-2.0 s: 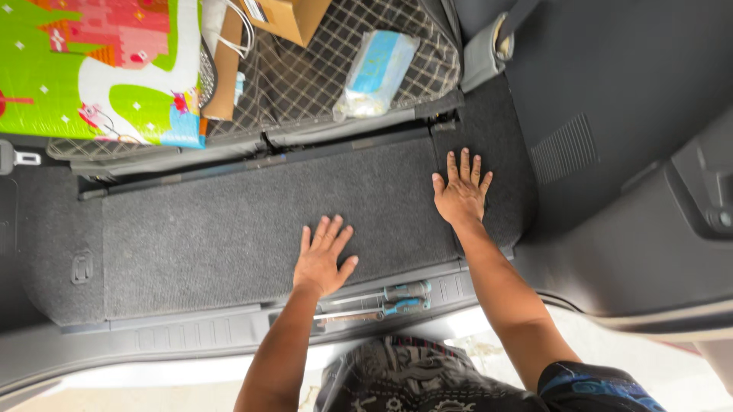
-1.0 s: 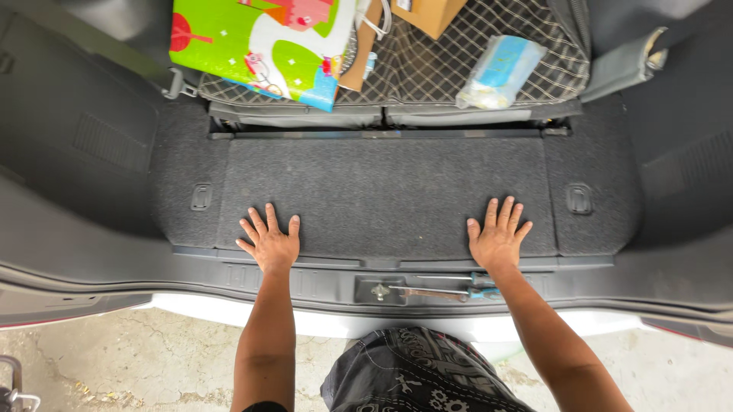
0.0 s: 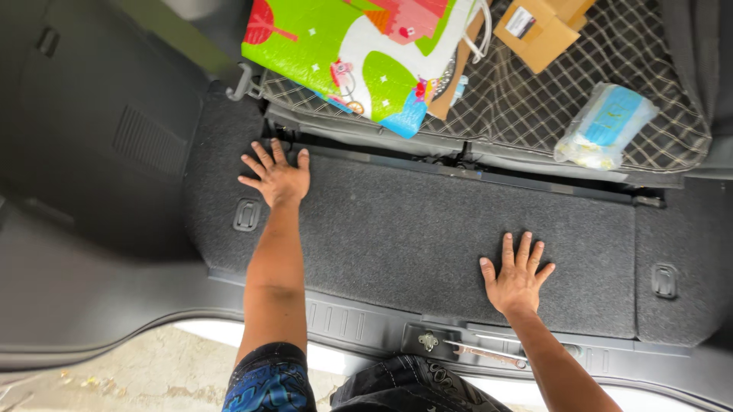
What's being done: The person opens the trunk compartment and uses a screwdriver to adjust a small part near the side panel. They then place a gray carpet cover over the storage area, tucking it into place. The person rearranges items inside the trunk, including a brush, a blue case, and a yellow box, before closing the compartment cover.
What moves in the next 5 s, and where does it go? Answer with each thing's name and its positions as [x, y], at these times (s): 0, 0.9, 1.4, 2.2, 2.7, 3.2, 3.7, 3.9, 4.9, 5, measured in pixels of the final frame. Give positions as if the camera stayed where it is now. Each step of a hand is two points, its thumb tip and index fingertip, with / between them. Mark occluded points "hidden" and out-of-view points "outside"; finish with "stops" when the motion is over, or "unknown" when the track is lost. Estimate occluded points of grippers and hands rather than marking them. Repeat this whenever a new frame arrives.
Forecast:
left hand: [304, 150]/[271, 139] [502, 214]/[484, 181] [486, 205]/[472, 178] [477, 202]/[453, 176] [477, 202]/[452, 177] [478, 201]/[453, 176] [479, 202]/[454, 177] [478, 202]/[454, 177] [403, 209]/[395, 214] [408, 209]/[399, 213]
right hand: [484, 260]/[510, 235] [480, 259]/[504, 232] [483, 234]/[495, 201] [494, 177]/[502, 197] [486, 181]/[487, 183] [488, 183]/[487, 185] [492, 181]/[494, 193] [486, 177]/[491, 185] [519, 203]/[520, 215] [517, 207]/[521, 217]

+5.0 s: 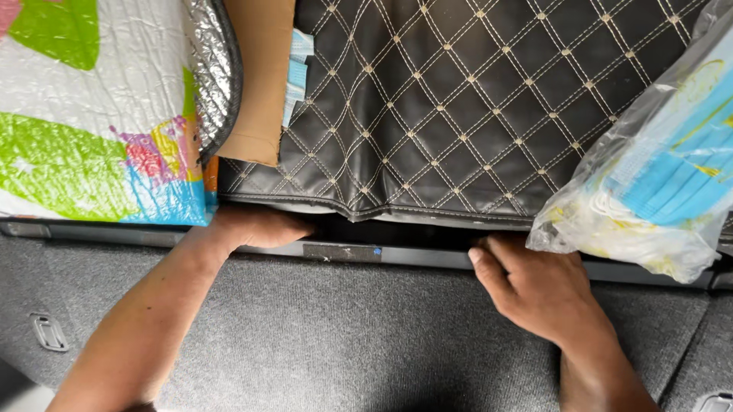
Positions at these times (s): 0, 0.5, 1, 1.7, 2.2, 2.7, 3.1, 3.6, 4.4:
small cardboard box: hidden hidden hidden hidden [332, 398] outside outside stops
left hand: [312, 229]/[312, 219] [329, 214]/[322, 193] [353, 264]/[315, 218] [361, 292]/[334, 242] [367, 283]/[334, 235] [375, 280]/[349, 230] [387, 301]/[360, 245] [374, 335]/[360, 284] [356, 360]/[340, 314]
right hand: [474, 252]/[484, 256] [462, 234]/[489, 242] [551, 213]/[547, 211] outside outside outside outside/[472, 400] outside outside/[601, 411]

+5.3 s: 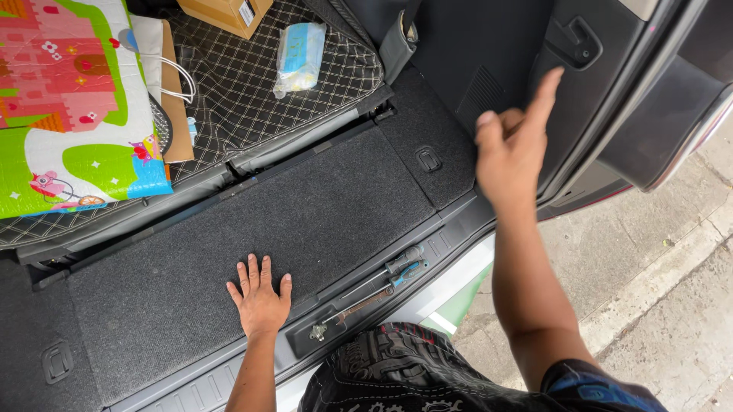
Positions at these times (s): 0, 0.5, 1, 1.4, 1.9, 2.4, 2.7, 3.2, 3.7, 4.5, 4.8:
small gray carpet cover: [427, 141] [427, 141] [427, 141] [427, 141] [427, 141] [417, 139] [341, 221] [332, 237] stops
left hand: [286, 276]/[264, 257] [287, 276]/[264, 258] [287, 276]/[265, 258] [287, 276]/[265, 259] [285, 276]/[264, 260] [282, 276]/[261, 260] [274, 280]/[258, 264] [273, 250]/[236, 250] [250, 190]/[230, 204] [241, 218]/[227, 229] [243, 216]/[228, 226]
right hand: [482, 126]/[544, 81] [377, 242]/[374, 221] [377, 240]/[374, 220] [376, 241]/[373, 220] [408, 193]/[415, 170] [391, 174]/[403, 152] [324, 292]/[312, 261] [433, 162]/[433, 158] [443, 151]/[438, 143] [457, 150]/[451, 149] [449, 162]/[444, 165]

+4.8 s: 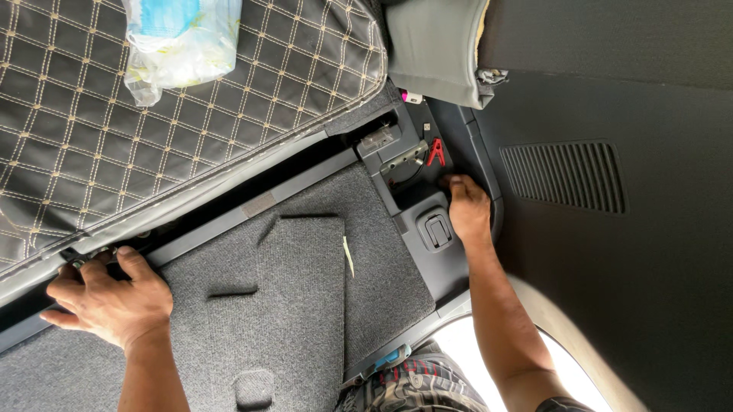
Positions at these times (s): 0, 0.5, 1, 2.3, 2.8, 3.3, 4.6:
small gray carpet cover: [283, 324] [283, 324] [283, 324] [298, 294] [439, 228] [446, 232] [442, 209]
left hand: [128, 264]/[106, 272] [127, 243]/[105, 258] [130, 227]/[108, 234] [286, 408]/[246, 364] [250, 393]/[216, 360] [241, 393]/[210, 357] [258, 384]/[224, 354]
right hand: [460, 178]/[451, 173] [449, 174]/[445, 172] [347, 312]/[346, 284] [348, 343]/[357, 337] [471, 276]/[479, 272] [422, 278]/[454, 257] [427, 263]/[443, 231]

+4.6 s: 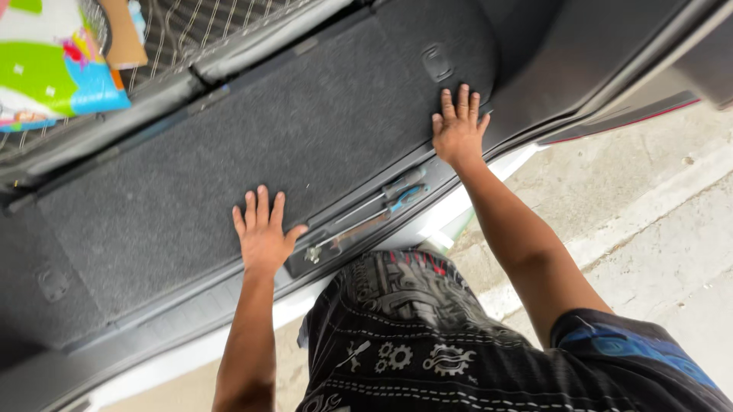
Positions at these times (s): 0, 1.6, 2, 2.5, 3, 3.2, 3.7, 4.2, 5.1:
large carpeted compartment lid: [235, 160] [198, 90] [214, 84] [232, 80] [239, 68] [251, 69] [255, 64] [254, 70] [246, 86]
wooden brush with yellow bristles: hidden [347, 86] [346, 84] [350, 79] [279, 147] stops
red and blue bungee cords: hidden [362, 117] [362, 117] [362, 117] [362, 117] [362, 117] [363, 94] [383, 22] [366, 89]
left hand: [304, 227]/[280, 196] [101, 59]/[90, 68] [90, 54]/[91, 65] [79, 48]/[86, 56] [71, 44]/[76, 43] [67, 55]/[73, 49] [75, 61]/[82, 61] [77, 62]/[83, 63] [59, 61]/[71, 66]
right hand: [436, 116]/[448, 91] [356, 102]/[353, 57] [363, 112]/[357, 68] [377, 124]/[366, 83] [330, 179]/[302, 158] [331, 151]/[317, 130] [375, 102]/[377, 86] [391, 37]/[408, 17] [372, 128]/[374, 105]

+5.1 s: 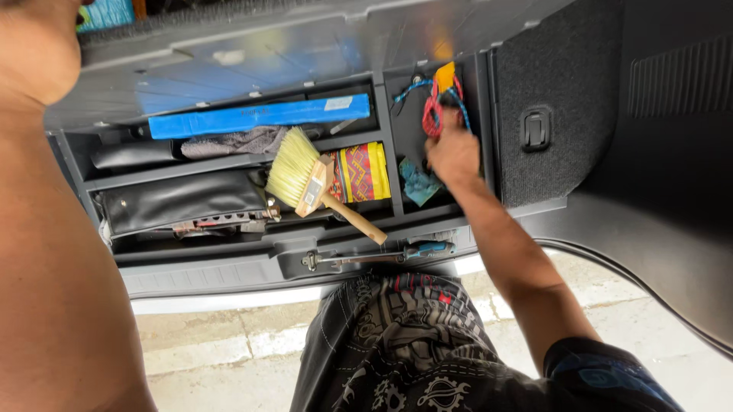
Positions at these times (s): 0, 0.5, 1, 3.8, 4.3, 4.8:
large carpeted compartment lid: [304, 55] [298, 54] hidden hidden hidden [234, 69]
red and blue bungee cords: [441, 103] [437, 125] stops
teal rag: [419, 183] [408, 182] [488, 96] [432, 184] stops
blue-handled screwdriver: [405, 252] [405, 252] [405, 252] [356, 277] [408, 249] [408, 249]
rusty wrench: [369, 259] [369, 259] [369, 259] [353, 265] [365, 267] [365, 267]
left hand: [66, 2]/[83, 5] [83, 10]/[96, 14] unknown
right hand: [429, 142]/[442, 116] [420, 202]/[423, 168] [482, 99]/[487, 84] [354, 279]/[354, 254] [400, 272]/[416, 236] [396, 271]/[406, 236]

